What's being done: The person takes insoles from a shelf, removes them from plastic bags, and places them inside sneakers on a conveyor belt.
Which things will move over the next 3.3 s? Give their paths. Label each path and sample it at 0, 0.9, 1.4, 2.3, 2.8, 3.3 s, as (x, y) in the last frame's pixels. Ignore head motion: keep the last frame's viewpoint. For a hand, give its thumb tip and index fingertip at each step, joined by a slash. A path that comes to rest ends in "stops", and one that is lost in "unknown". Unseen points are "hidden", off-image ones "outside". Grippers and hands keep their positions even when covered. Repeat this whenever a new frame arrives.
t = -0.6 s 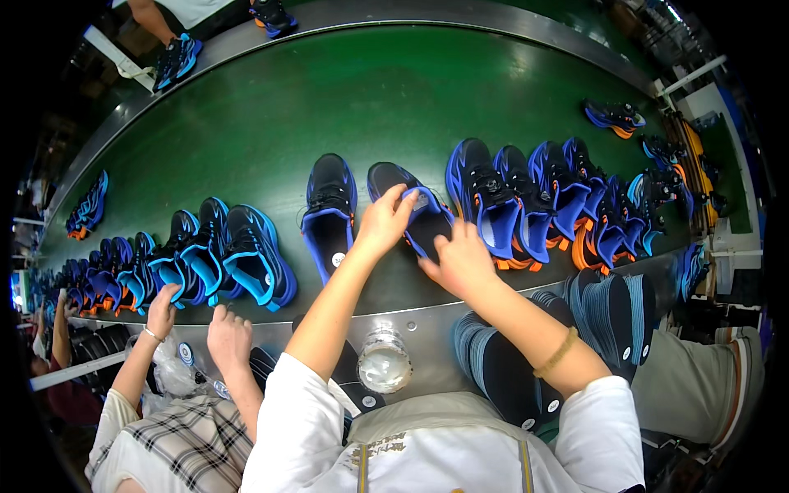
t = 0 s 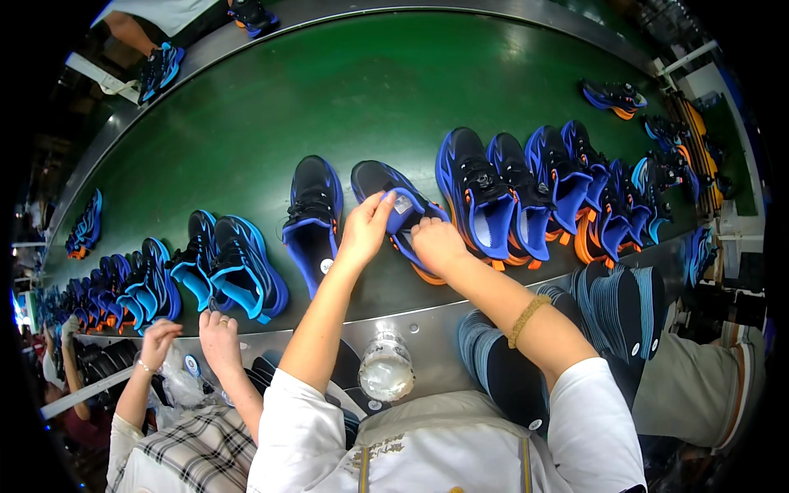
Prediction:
black and blue sneaker with orange heel: (396, 214) (403, 214) (400, 230) (388, 231) stops
black insole with white sticker: (422, 236) (428, 243) (425, 254) (414, 264) stops
black insole with white sticker: (515, 382) (515, 382) (515, 382) (571, 366) (478, 230) (475, 251)
black and blue sneaker with orange heel: (475, 195) (475, 195) (475, 195) (475, 195) (452, 221) (451, 221)
left hand: (392, 196)/(391, 209) (409, 216)/(404, 191) (397, 236)/(396, 225) (487, 214)/(480, 177) (481, 191)/(455, 199) (468, 197)/(443, 197)
right hand: (420, 240)/(422, 236) (435, 286)/(450, 279) (467, 307)/(456, 293) (573, 403)/(591, 363) (488, 243)/(489, 242) (471, 255)/(485, 225)

